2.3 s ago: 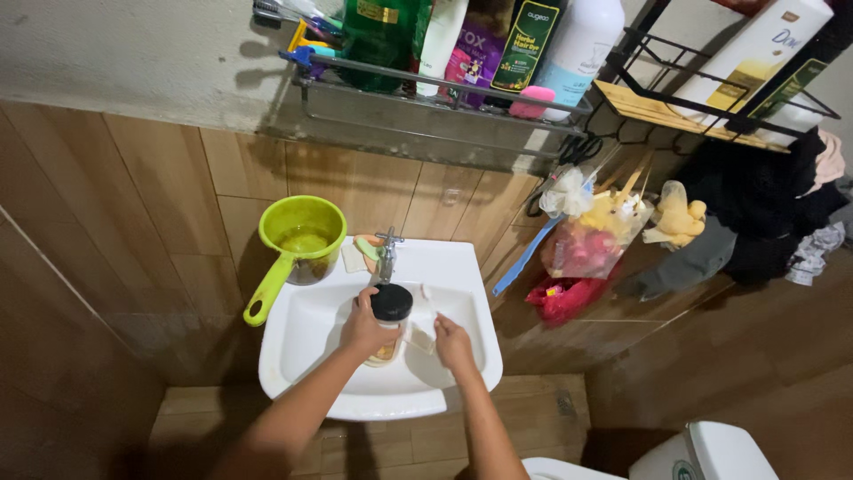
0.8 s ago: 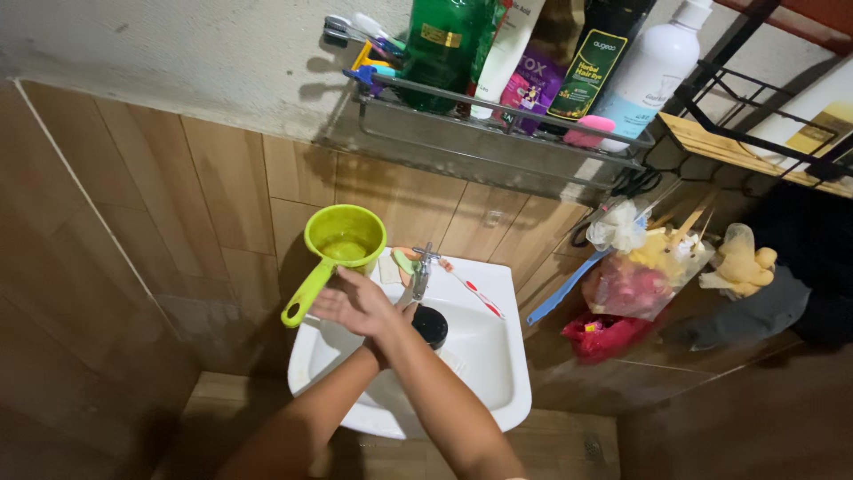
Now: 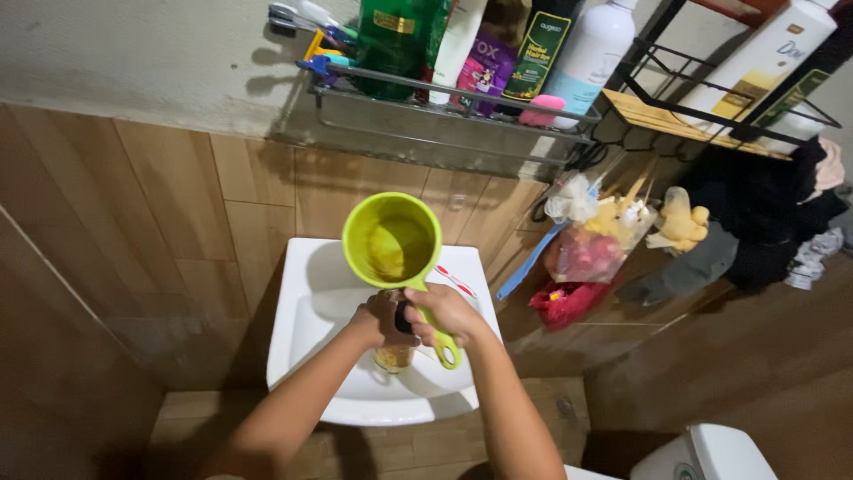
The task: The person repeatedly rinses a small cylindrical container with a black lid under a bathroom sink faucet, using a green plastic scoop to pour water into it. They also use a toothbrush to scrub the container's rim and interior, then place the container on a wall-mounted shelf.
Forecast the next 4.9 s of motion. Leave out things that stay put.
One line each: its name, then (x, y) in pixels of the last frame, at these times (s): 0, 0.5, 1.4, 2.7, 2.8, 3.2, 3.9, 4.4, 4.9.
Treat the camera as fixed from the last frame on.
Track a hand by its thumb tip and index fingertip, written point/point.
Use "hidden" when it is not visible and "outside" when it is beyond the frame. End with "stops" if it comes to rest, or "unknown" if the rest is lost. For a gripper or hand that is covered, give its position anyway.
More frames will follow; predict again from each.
cream jar with black lid: (396, 341) (392, 337) (393, 335) (392, 333) (391, 333) (388, 332) (393, 333) (375, 352) (379, 359)
green plastic scoop: (392, 244) (442, 267) (441, 263) (431, 260) (431, 259) (430, 260) (434, 266) (379, 262) (331, 256)
left hand: (413, 346)/(404, 299) (413, 328)/(398, 306) (406, 302)/(409, 305) (409, 295)/(405, 299) (408, 296)/(406, 298) (400, 311)/(402, 305) (406, 315)/(409, 312) (370, 311)/(379, 314) (321, 303)/(332, 304)
right hand: (406, 292)/(404, 301) (443, 316)/(449, 323) (442, 311)/(448, 318) (436, 313)/(444, 320) (436, 312)/(445, 319) (435, 316)/(447, 317) (447, 326)/(454, 312) (383, 316)/(383, 314) (369, 330)/(370, 321)

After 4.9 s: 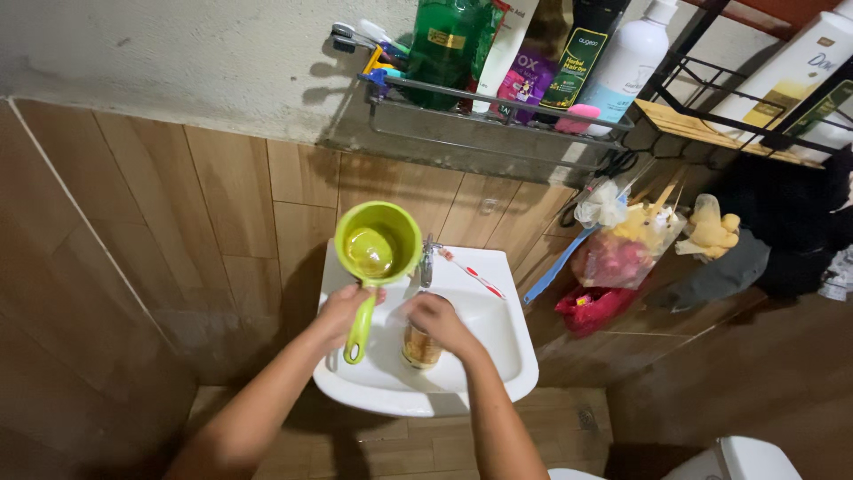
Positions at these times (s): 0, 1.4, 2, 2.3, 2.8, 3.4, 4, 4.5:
cream jar with black lid: (422, 340) (477, 307) (509, 274) (568, 247) (788, 70) outside (759, 28) (768, 25)
green plastic scoop: (377, 245) (379, 218) stops
left hand: (368, 287)/(378, 290) (395, 293)/(376, 247) (498, 322)/(488, 263) (536, 294)/(523, 226) (584, 242)/(578, 185) (564, 240)/(559, 198) (562, 241)/(558, 201) (555, 243)/(550, 204)
right hand: (412, 313)/(413, 306) (483, 303)/(521, 276) (531, 276)/(545, 257) (539, 253)/(589, 242) (765, 76)/(850, 56) outside (735, 15)/(791, 6) (740, 26)/(811, 22)

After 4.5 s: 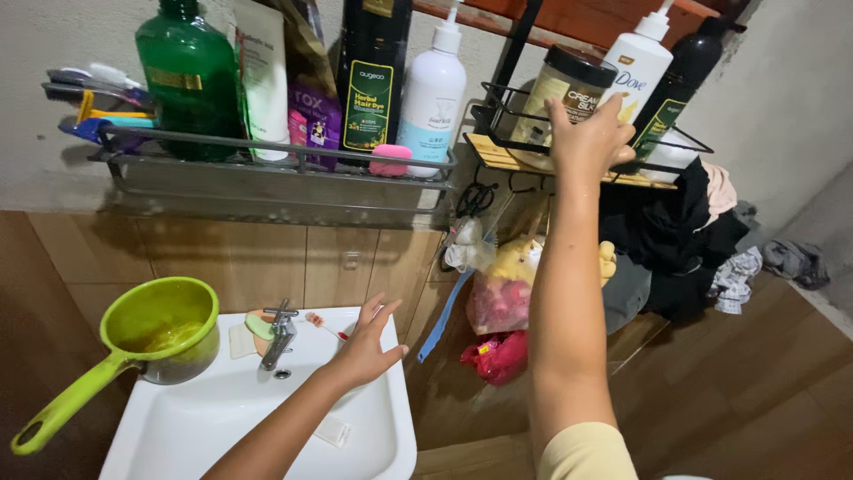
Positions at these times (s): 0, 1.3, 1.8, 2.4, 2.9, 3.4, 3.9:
cream jar with black lid: (560, 107) (578, 105) stops
red and white toothbrush: (335, 331) (335, 331) (335, 331) (335, 331) (335, 331) (335, 331) (348, 345)
small white tube: (331, 429) (331, 429) (331, 429) (342, 437) (316, 447) (277, 456) (267, 423)
left hand: (404, 351)/(398, 302) (285, 428)/(286, 395) (245, 458)/(254, 425) (249, 463)/(256, 441) (257, 468)/(264, 444) (278, 472)/(284, 439) (268, 457)/(267, 443)
right hand: (547, 105)/(617, 98) (355, 407)/(365, 391) (354, 428)/(363, 413) (365, 437)/(368, 429) (334, 470)/(345, 441) (302, 444)/(304, 436) (356, 351)/(361, 347)

